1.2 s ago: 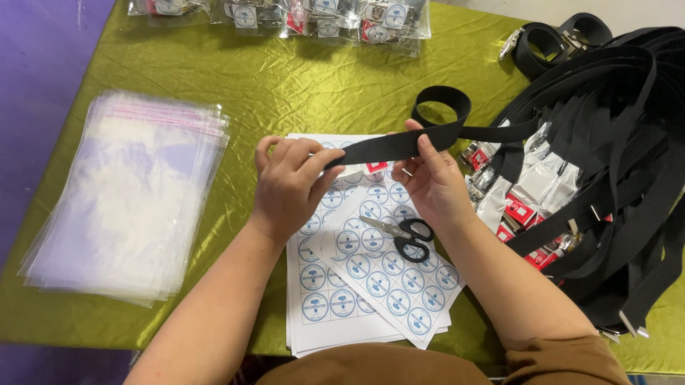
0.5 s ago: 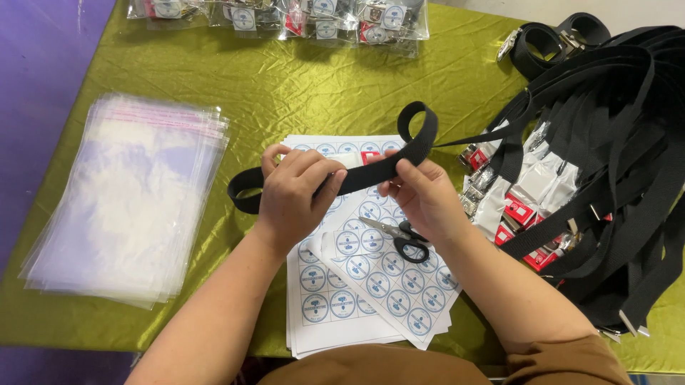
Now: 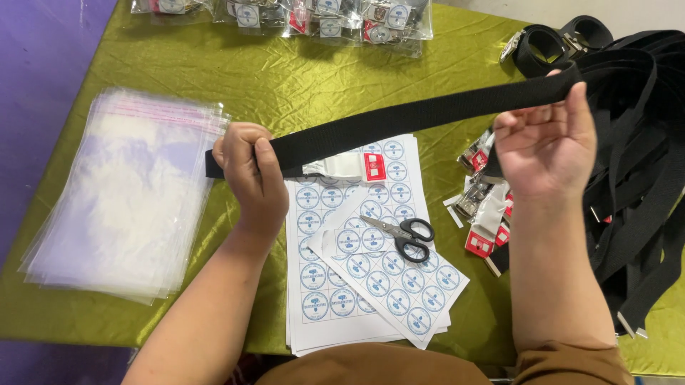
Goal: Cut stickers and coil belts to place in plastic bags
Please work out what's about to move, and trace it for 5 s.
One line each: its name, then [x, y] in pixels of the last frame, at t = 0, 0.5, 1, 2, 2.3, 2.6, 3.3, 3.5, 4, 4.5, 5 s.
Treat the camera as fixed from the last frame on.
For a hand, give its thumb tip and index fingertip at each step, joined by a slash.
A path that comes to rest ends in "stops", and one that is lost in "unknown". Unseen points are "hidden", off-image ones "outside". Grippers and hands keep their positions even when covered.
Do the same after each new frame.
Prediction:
black belt with red and white tag: [375, 124] [400, 212] [372, 225] [360, 238] [354, 241] [354, 242] [354, 239] [349, 238] [348, 183] [327, 204] [321, 215]
left hand: [262, 143]/[274, 153] [340, 185]/[330, 189] [306, 173]/[298, 142] [281, 151]/[281, 145] [288, 159]/[298, 158] [292, 166]/[302, 166] [298, 152]/[296, 149] [299, 152]/[297, 148] [290, 157]/[293, 145] stops
right hand: [570, 84]/[551, 80] [537, 103]/[536, 92] [480, 159]/[476, 135] [440, 146]/[434, 142] [424, 155]/[421, 147] [425, 163]/[423, 147] [408, 150]/[422, 146] [395, 166]/[413, 152] [380, 200]/[364, 178] [362, 228]/[355, 220] [360, 274]/[359, 236]

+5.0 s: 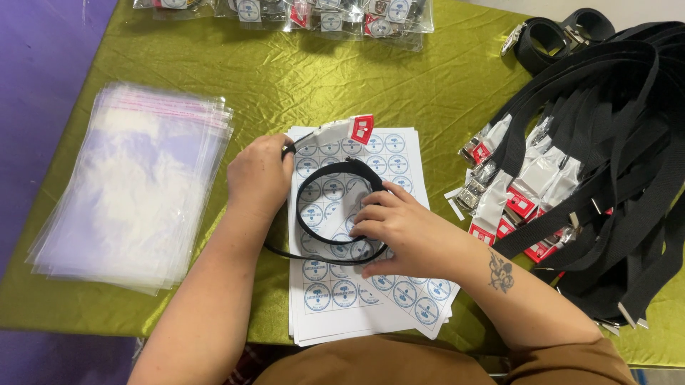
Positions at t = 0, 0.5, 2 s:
black belt with red and white tag: [321, 214] [340, 182] [373, 189]
left hand: [287, 157]/[288, 147] [286, 151]/[287, 142] [299, 143]/[287, 127]
right hand: [360, 273]/[359, 235] [403, 185]/[396, 187] [406, 179]/[404, 167]

